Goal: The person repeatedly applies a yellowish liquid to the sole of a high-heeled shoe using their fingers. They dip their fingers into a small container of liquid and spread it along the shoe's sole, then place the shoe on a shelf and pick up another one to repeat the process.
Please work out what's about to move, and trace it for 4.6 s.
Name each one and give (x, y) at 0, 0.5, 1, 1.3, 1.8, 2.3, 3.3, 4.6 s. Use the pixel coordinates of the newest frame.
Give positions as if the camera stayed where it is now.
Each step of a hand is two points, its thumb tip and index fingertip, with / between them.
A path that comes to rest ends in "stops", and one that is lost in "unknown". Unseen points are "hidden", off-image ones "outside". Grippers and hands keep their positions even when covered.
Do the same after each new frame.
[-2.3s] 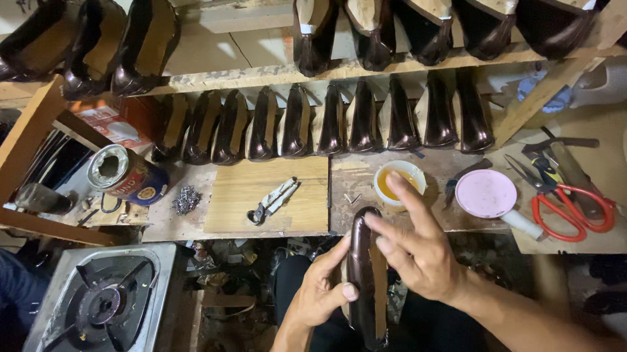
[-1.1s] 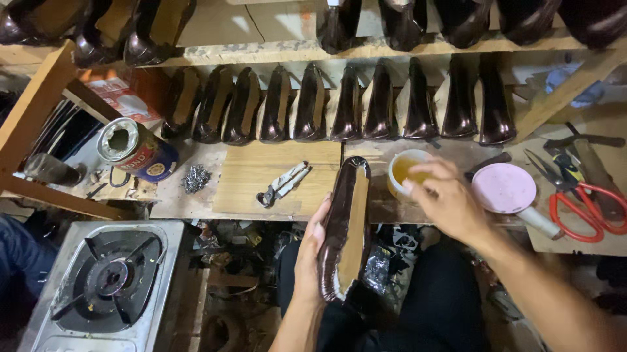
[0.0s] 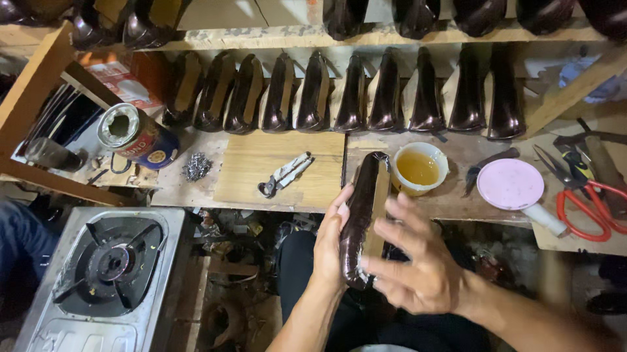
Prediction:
glossy dark brown shoe on a last: (365, 219) (365, 225) (364, 228) (362, 228) (355, 220) (349, 224) (367, 256) (352, 231)
left hand: (341, 210)/(353, 186) (336, 210)/(355, 193) (334, 211)/(359, 196) (333, 212)/(358, 196) (333, 215)/(340, 188) (325, 231)/(329, 195) (341, 247)/(354, 211) (340, 234)/(333, 200)
right hand: (372, 285)/(357, 265) (363, 298)/(346, 280) (357, 302)/(339, 280) (362, 306)/(344, 287) (367, 299)/(355, 275) (376, 268)/(367, 253) (392, 244)/(373, 212) (374, 278)/(362, 259)

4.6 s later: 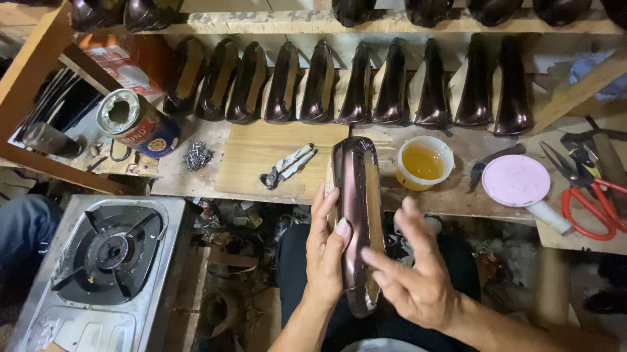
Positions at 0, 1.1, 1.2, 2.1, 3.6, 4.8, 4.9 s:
glossy dark brown shoe on a last: (356, 225) (377, 257) (378, 260) (373, 261) (357, 266) (344, 267) (345, 264)
left hand: (343, 228)/(337, 193) (351, 267)/(364, 226) (351, 270)/(365, 228) (357, 268)/(362, 229) (327, 266)/(348, 230) (316, 260)/(341, 228) (318, 255)/(339, 224)
right hand: (377, 272)/(366, 253) (402, 232)/(391, 216) (403, 224)/(396, 208) (406, 217)/(403, 193) (385, 240)/(373, 215) (397, 236)/(375, 211) (371, 247)/(357, 218)

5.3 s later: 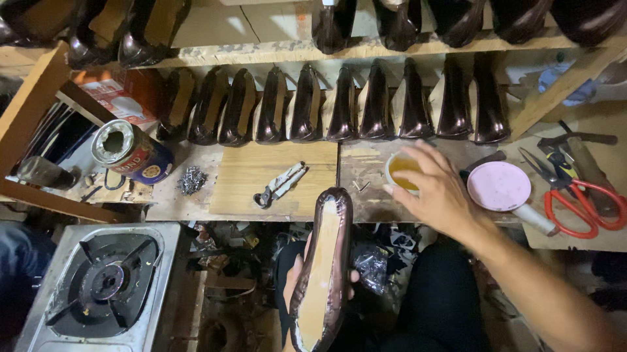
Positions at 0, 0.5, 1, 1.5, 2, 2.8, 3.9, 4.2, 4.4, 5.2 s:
glossy dark brown shoe on a last: (322, 270) (332, 264) (344, 237) (347, 232) (358, 248) (332, 223) (224, 71) (207, 9) stops
left hand: (296, 255)/(327, 232) (304, 251)/(327, 219) (316, 225)/(329, 202) (321, 218)/(331, 195) (334, 233)/(347, 208) (320, 235)/(288, 192) (184, 144)/(209, 123) (161, 47)/(187, 39) (165, 37)/(191, 37) (239, 71)/(245, 73)
right hand: (389, 195)/(395, 178) (406, 190)/(410, 199) (356, 310)/(340, 288) (366, 268)/(352, 250) (386, 216)/(375, 194) (388, 273)/(379, 218) (338, 198)/(338, 167) (339, 194)/(338, 169) (340, 193)/(338, 171) (340, 196)/(338, 179)

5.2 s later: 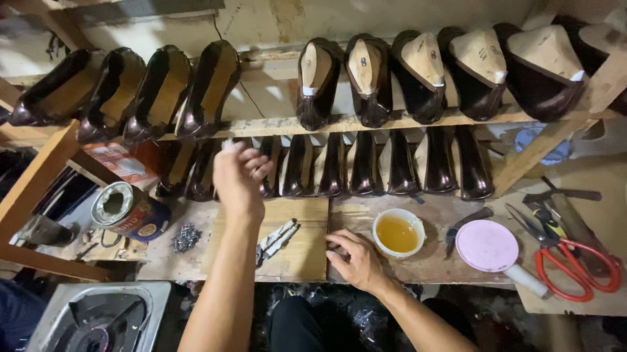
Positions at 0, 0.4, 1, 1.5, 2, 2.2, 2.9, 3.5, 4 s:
glossy dark brown shoe on a last: (317, 83) (319, 76) (277, 80) (318, 230) (311, 276) (329, 285) (352, 311) (363, 328) (362, 332)
left hand: (232, 146)/(239, 145) (327, 98)/(302, 73) (260, 104)/(271, 101) (293, 253)/(309, 215) (282, 271)/(312, 255) (301, 275)/(323, 255) (328, 295)/(349, 256) (346, 311)/(359, 272) (354, 322)/(359, 279)
right hand: (330, 256)/(328, 238) (330, 252)/(329, 235) (331, 252)/(329, 233) (332, 246)/(326, 232) (384, 248)/(390, 225) (385, 258)/(394, 232) outside/(360, 322) (374, 336)/(362, 325) (383, 310)/(375, 293)

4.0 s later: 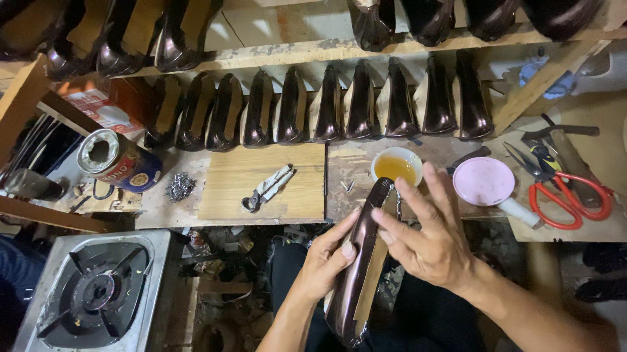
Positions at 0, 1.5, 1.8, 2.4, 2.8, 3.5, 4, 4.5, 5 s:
glossy dark brown shoe on a last: (361, 262) (354, 220) (355, 219) (360, 226) (355, 229) (341, 259) (354, 268) stops
left hand: (353, 249)/(358, 213) (330, 222)/(334, 192) (332, 219)/(336, 190) (339, 213)/(354, 191) (326, 212)/(347, 196) (308, 247)/(331, 209) (331, 259)/(343, 211) (346, 273)/(351, 220) (345, 272)/(350, 218)
right hand: (381, 236)/(374, 219) (365, 300)/(344, 263) (363, 303)/(341, 277) (363, 310)/(343, 291) (374, 291)/(363, 278) (392, 192)/(393, 189) (359, 250)/(345, 227) (377, 239)/(362, 219) (375, 239)/(360, 218)

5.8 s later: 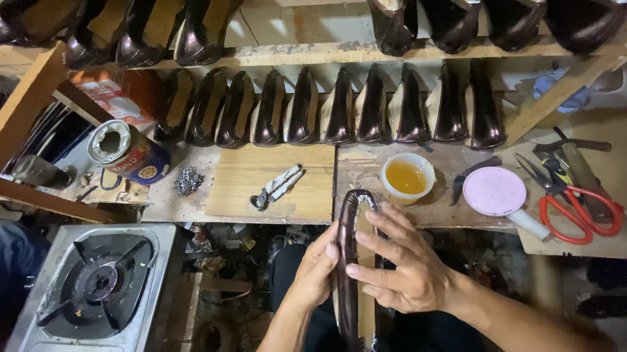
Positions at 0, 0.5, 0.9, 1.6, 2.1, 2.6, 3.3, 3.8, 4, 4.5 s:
glossy dark brown shoe on a last: (357, 269) (327, 242) (337, 251) (356, 227) (354, 228) (355, 234) (353, 240) (353, 240) (351, 236) (345, 232)
left hand: (332, 248)/(350, 216) (289, 231)/(327, 214) (291, 248)/(323, 227) (327, 230)/(342, 208) (330, 229)/(340, 206) (329, 227)/(342, 209) (325, 222)/(344, 215) (324, 221)/(343, 214) (325, 227)/(339, 212) (325, 242)/(331, 217)
right hand: (367, 286)/(350, 268) (419, 231)/(397, 196) (393, 188)/(395, 170) (355, 298)/(340, 265) (361, 299)/(342, 281) (357, 298)/(341, 278) (351, 304)/(335, 287) (353, 312)/(340, 295) (357, 317)/(340, 295) (353, 303)/(339, 282)

